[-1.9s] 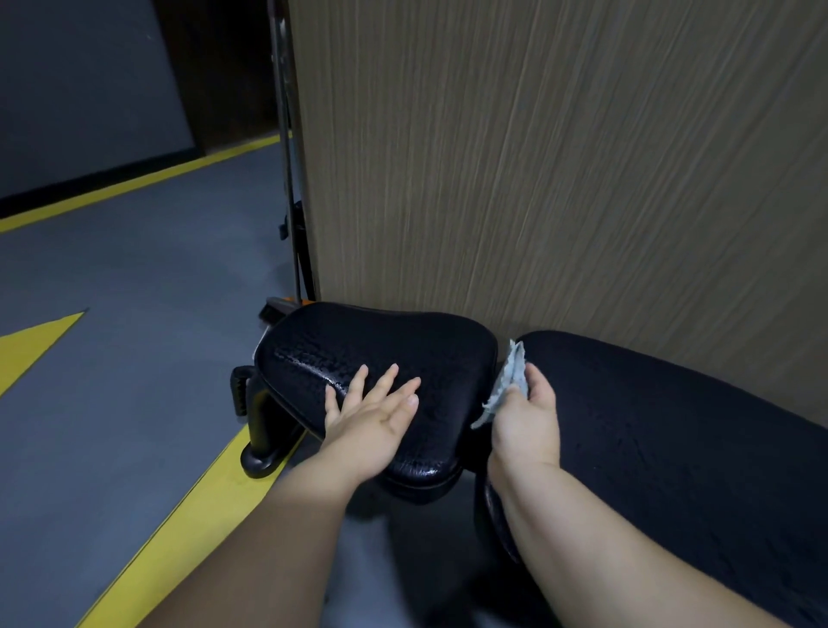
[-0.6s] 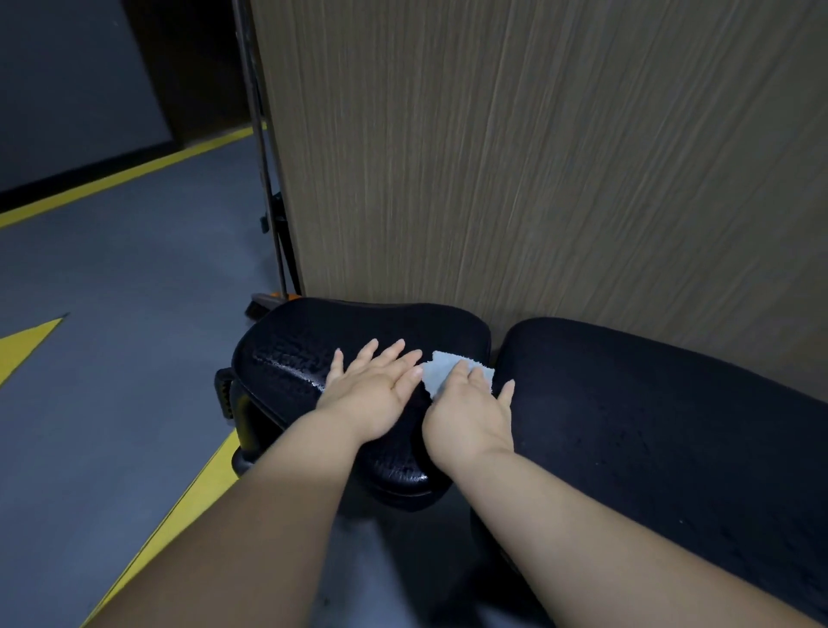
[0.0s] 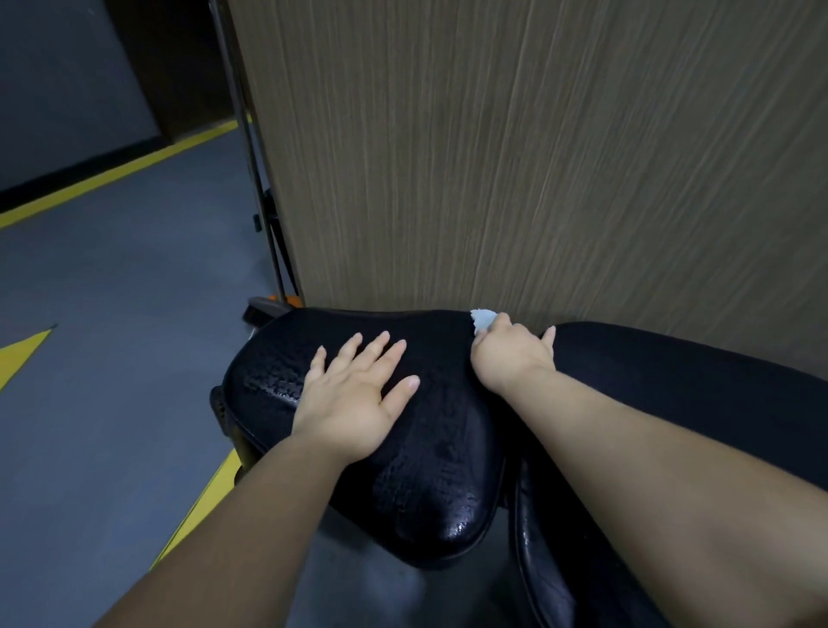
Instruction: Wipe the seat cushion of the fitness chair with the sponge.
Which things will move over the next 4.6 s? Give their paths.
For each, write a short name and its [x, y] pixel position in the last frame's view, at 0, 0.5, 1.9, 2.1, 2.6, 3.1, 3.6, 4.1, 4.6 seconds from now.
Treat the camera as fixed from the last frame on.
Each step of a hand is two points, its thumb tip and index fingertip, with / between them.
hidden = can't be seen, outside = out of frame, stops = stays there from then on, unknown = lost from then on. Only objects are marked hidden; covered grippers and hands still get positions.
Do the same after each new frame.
light blue sponge cloth: [484, 321] [473, 322] [362, 308] [380, 307] [327, 305] [391, 308] [351, 306] [297, 304] [290, 305]
left hand: [411, 373]/[402, 334] [405, 375]/[403, 330] [373, 354]/[359, 314] [366, 358]/[355, 317] [356, 362]/[346, 317] [333, 369]/[328, 331] [315, 365]/[325, 338] [317, 366]/[323, 342] [315, 366]/[321, 345]
right hand: [488, 334]/[507, 330] [481, 333]/[490, 323] [364, 301]/[380, 309] [385, 301]/[402, 315] [337, 299]/[346, 307] [387, 304]/[404, 314] [347, 305]/[363, 324] [307, 299]/[313, 313] [295, 301]/[300, 309]

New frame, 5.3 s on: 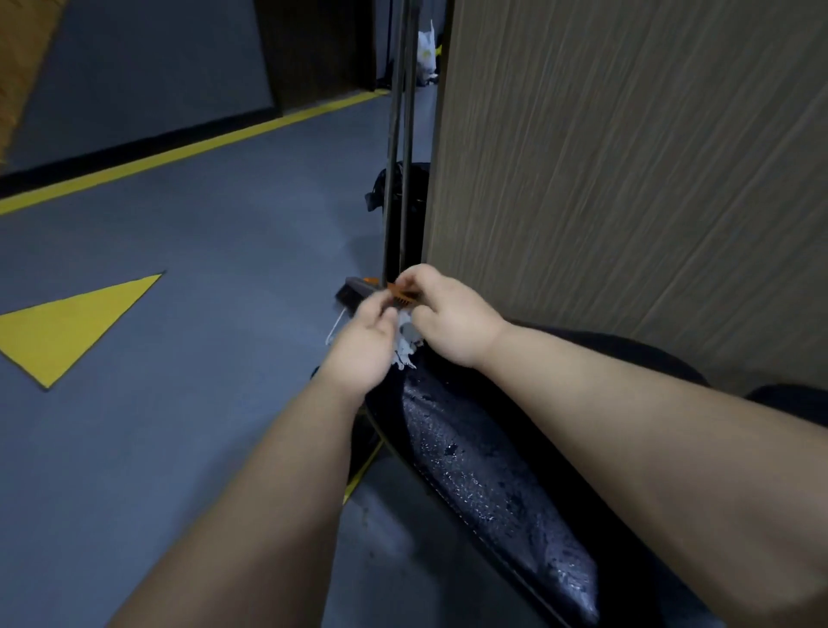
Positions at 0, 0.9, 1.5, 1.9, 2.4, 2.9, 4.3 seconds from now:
light blue sponge cloth: [406, 337] [406, 348] [389, 395] [408, 434] [382, 389] [408, 427] [427, 510]
left hand: [387, 308]/[390, 291] [388, 323]/[382, 354] [388, 399]/[362, 378] [423, 446]/[370, 408] [391, 395]/[348, 371] [431, 437]/[373, 396] [399, 411]/[401, 380]
right hand: [415, 312]/[396, 289] [445, 344]/[434, 308] [442, 343]/[431, 309] [444, 341]/[432, 307] [443, 343]/[432, 309] [442, 341]/[430, 307] [448, 521]/[421, 427]

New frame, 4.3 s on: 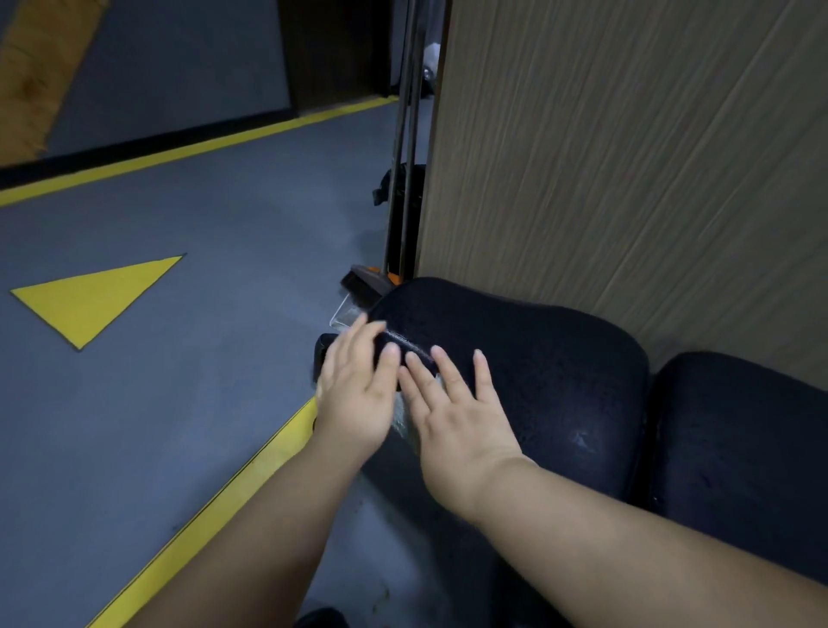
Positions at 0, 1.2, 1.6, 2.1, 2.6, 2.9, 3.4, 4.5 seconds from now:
light blue sponge cloth: [402, 414] [488, 470] [544, 506] [556, 502] [592, 451] [592, 429] [569, 414] [596, 339]
left hand: [385, 339]/[389, 322] [488, 352]/[465, 321] [492, 352]/[468, 319] [492, 355]/[471, 323] [491, 352]/[470, 320] [490, 352]/[470, 322] [487, 350]/[471, 320] [503, 346]/[483, 316]
right hand: [418, 425]/[402, 353] [483, 493]/[529, 390] [543, 525]/[585, 422] [554, 546]/[587, 411] [600, 526]/[592, 367] [579, 493]/[607, 365] [569, 403]/[597, 346] [578, 343]/[586, 314]

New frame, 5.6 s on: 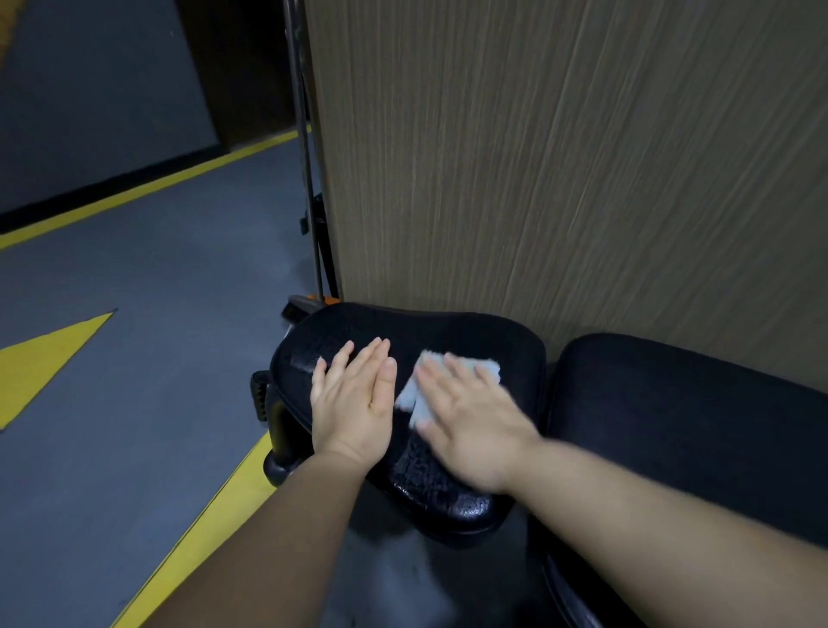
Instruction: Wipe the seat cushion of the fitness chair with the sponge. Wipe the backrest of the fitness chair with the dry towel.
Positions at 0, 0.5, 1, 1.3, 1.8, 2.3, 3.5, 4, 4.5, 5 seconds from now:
light blue sponge cloth: [444, 385] [428, 346] [378, 390] [366, 348] [349, 354] [328, 321] [485, 421] [743, 534] outside outside
left hand: [383, 360]/[385, 335] [360, 364]/[370, 339] [312, 362]/[310, 332] [303, 364]/[297, 331] [290, 359]/[279, 329] [304, 357]/[286, 330] [462, 450]/[453, 397] outside/[793, 535] outside outside
right hand: [419, 409]/[421, 356] [412, 364]/[413, 323] [353, 425]/[349, 363] [347, 369]/[344, 327] [315, 394]/[307, 347] [324, 323]/[322, 296] [487, 459]/[470, 408] outside/[748, 570] outside outside

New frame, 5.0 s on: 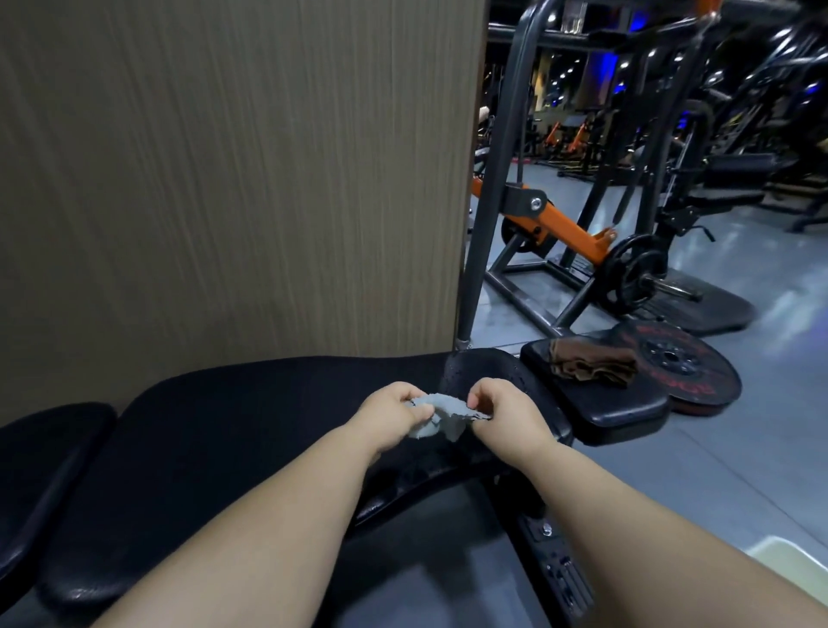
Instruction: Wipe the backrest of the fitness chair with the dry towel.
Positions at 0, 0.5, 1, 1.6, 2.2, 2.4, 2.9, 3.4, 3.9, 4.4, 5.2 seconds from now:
light blue sponge cloth: [442, 413] [473, 400] [489, 410] [490, 404] [472, 388] stops
brown towel: [593, 361] [593, 361] [593, 361] [593, 361] [605, 361] [582, 365] [586, 390] [576, 393] [545, 351] [572, 380] [579, 366]
left hand: [429, 408]/[430, 406] [467, 366]/[462, 372] [502, 376]/[485, 365] [479, 369]/[476, 375] [532, 361]/[531, 358] [543, 385]/[532, 365] [543, 383]/[530, 362] [539, 380]/[531, 359] [542, 375]/[522, 351] [543, 374]/[519, 354] [554, 360]/[532, 347]
right hand: [480, 420]/[474, 412] [485, 403]/[491, 386] [497, 417]/[510, 399] [498, 405]/[509, 391] [555, 363]/[550, 354] [566, 366]/[563, 342] [596, 394]/[574, 378] [559, 384]/[561, 378] [526, 341]/[527, 331] [555, 379]/[548, 364] [562, 361]/[553, 342]

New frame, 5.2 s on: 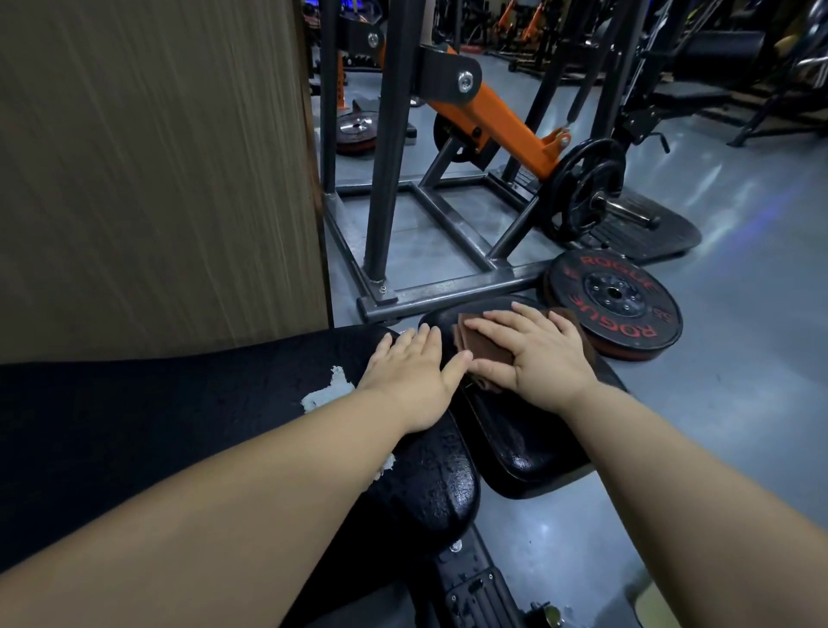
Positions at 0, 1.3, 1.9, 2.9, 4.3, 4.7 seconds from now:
brown towel: [507, 344] [558, 386] [515, 304] [551, 333] [518, 304] [523, 367]
left hand: [464, 353]/[434, 322] [470, 370]/[438, 321] [468, 369]/[437, 320] [470, 370]/[438, 320] [474, 365]/[437, 321] [463, 349]/[435, 320]
right hand: [473, 365]/[467, 315] [533, 398]/[525, 352] [490, 306]/[496, 274] [521, 337]/[532, 303] [462, 298]/[472, 282] [462, 391]/[461, 356]

